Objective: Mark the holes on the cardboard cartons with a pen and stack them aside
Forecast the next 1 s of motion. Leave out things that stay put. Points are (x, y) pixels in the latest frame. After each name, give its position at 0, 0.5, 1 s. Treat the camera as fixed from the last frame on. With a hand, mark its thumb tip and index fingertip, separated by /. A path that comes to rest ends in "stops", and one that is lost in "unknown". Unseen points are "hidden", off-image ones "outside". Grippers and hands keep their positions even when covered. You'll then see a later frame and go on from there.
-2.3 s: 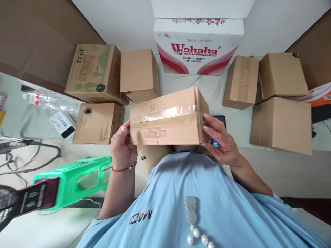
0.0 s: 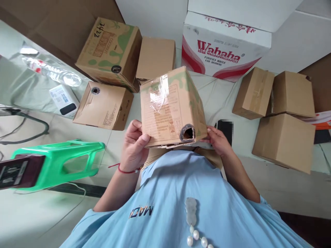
green-patterned coconut carton: (172, 109) (200, 112) (202, 111)
left hand: (151, 135)/(145, 134) (199, 151)/(197, 139) (208, 143)/(216, 141)
right hand: (208, 128)/(201, 129) (212, 136)/(211, 137) unknown

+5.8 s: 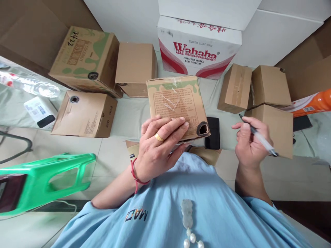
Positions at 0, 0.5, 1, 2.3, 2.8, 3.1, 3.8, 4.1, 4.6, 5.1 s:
green-patterned coconut carton: (177, 109) (177, 109) (183, 111) (179, 101) (190, 89) (192, 85) (183, 85) (185, 85) (183, 90) hidden
black smartphone: (213, 134) (213, 134) (217, 134) (216, 133) (234, 124) (251, 109) (228, 92) (233, 91) (221, 129) (190, 130)
pen: (259, 136) (228, 133) (229, 123) stops
left hand: (185, 141)/(193, 125) (184, 143)/(188, 121) (200, 133)/(191, 95) (183, 126)/(188, 97) (195, 111)/(212, 94) (196, 109)/(212, 96) (195, 106)/(207, 104) (197, 111)/(208, 99) (185, 108)/(195, 83) unknown
right hand: (243, 126)/(241, 120) (228, 137)/(227, 126) (203, 143)/(219, 132) (210, 144)/(221, 136) (217, 135)/(232, 123) (219, 126)/(243, 109) (198, 113)/(233, 92) (202, 114)/(238, 95) (211, 139)/(227, 129) (191, 136)/(195, 125)

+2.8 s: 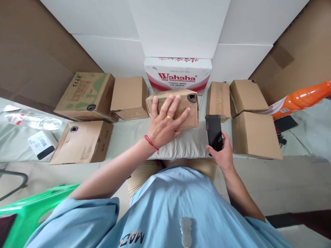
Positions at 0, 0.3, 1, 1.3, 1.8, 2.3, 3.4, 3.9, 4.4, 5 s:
green-patterned coconut carton: (173, 108) (174, 105) (167, 105) (168, 106) (167, 109) hidden (225, 140) (227, 138) (229, 136) (229, 136)
black smartphone: (214, 133) (214, 120) (190, 111) (195, 110) (209, 139) (181, 144) stops
pen: (213, 133) (213, 133) (213, 133) (213, 133) (213, 133) (213, 133) (273, 151) (255, 139) (217, 160) (200, 139)
left hand: (181, 126)/(191, 110) (181, 124)/(192, 112) (180, 122)/(190, 118) (183, 125)/(189, 114) (172, 124)/(176, 103) unknown
right hand: (207, 145)/(220, 132) (202, 137)/(222, 119) (180, 128)/(204, 107) (184, 129)/(210, 109) (203, 149)/(217, 138) (184, 149)/(187, 138) (270, 143)/(265, 142) (239, 138)/(246, 135) (211, 162)/(203, 158) (200, 146)/(196, 138)

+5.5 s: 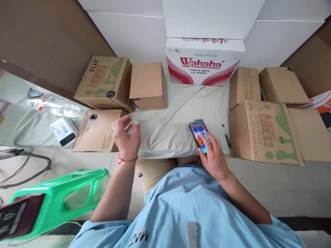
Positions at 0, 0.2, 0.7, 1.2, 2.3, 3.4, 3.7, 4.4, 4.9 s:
flat brown cardboard box: (97, 131) (97, 131) (141, 139) (172, 139) (181, 148) (172, 150) (162, 147) (170, 147) (176, 143)
black smartphone: (201, 136) (201, 136) (202, 136) (207, 128) (209, 130) stops
left hand: (137, 123)/(131, 117) (101, 122)/(63, 121) (137, 144)/(121, 140) (151, 149)/(144, 150) (167, 170)/(150, 142) (148, 178)/(154, 153) (125, 157)/(137, 145) (150, 167)/(145, 155) (163, 177)/(153, 158)
right hand: (199, 147)/(199, 135) (199, 150)/(200, 137) (199, 146)/(209, 132) (201, 134)/(205, 121) (201, 155)/(200, 153) (198, 161)/(199, 140) (193, 166)/(195, 144) (203, 149)/(198, 132) (197, 152)/(196, 137)

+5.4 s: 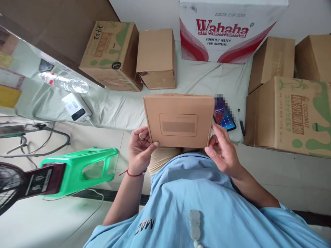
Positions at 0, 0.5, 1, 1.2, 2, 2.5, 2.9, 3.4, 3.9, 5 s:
flat brown cardboard box: (179, 121) (168, 130) (177, 133) (181, 124) (178, 120) (178, 124) stops
pen: (242, 124) (242, 124) (242, 124) (242, 124) (240, 120) (239, 123) (240, 126) (240, 124) (207, 116) (204, 117)
left hand: (161, 143)/(149, 130) (160, 145)/(145, 130) (147, 154)/(137, 139) (133, 147)/(146, 134) (190, 129)/(193, 120) (193, 146)/(195, 129) (190, 147)/(195, 131) (191, 146)/(196, 130) stops
right hand: (207, 147)/(212, 122) (196, 156)/(205, 121) (217, 136)/(201, 123) (212, 129)/(203, 113) (237, 127)/(243, 118) (241, 127)/(241, 123) (239, 129)/(242, 130) (226, 118)/(236, 121) (197, 114)/(197, 113) (193, 115)/(193, 115)

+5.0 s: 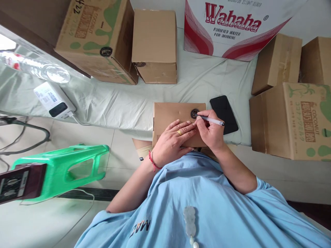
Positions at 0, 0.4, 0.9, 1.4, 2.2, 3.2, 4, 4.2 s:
flat brown cardboard box: (180, 125) (180, 125) (180, 125) (180, 125) (180, 125) (180, 125) (182, 121) (183, 119)
black smartphone: (224, 114) (224, 114) (224, 114) (224, 114) (224, 114) (224, 114) (219, 118) (223, 118)
pen: (210, 120) (216, 120) (210, 117) (214, 117) (213, 124) (244, 115) (244, 119) (244, 119)
left hand: (194, 148)/(198, 130) (194, 148)/(197, 131) (194, 148)/(198, 131) (194, 148)/(198, 131) (193, 147)/(198, 131) (193, 147)/(198, 131) (198, 142)/(201, 125) (203, 141)/(202, 123)
right hand: (197, 117)/(197, 116) (203, 116)/(202, 116) (199, 114)/(198, 112) (204, 114)/(203, 113) (203, 121)/(203, 119) (238, 125)/(238, 115) (213, 131)/(226, 117) (213, 130)/(229, 116)

